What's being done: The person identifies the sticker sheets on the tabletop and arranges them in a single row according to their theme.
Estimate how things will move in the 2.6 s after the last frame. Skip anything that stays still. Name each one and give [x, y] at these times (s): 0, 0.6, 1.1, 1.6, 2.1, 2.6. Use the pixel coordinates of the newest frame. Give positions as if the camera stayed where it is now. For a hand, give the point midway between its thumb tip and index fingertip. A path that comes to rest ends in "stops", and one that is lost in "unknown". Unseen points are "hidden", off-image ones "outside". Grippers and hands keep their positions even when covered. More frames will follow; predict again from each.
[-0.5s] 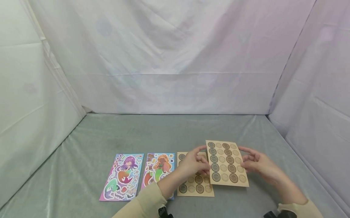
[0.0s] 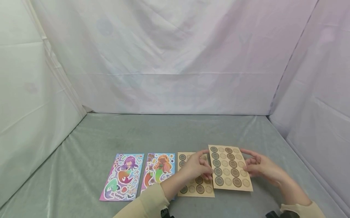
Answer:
tan sheet of round stickers: [230, 167] [232, 170] [232, 173] stops
left hand: [213, 161] [216, 164] [215, 168] stops

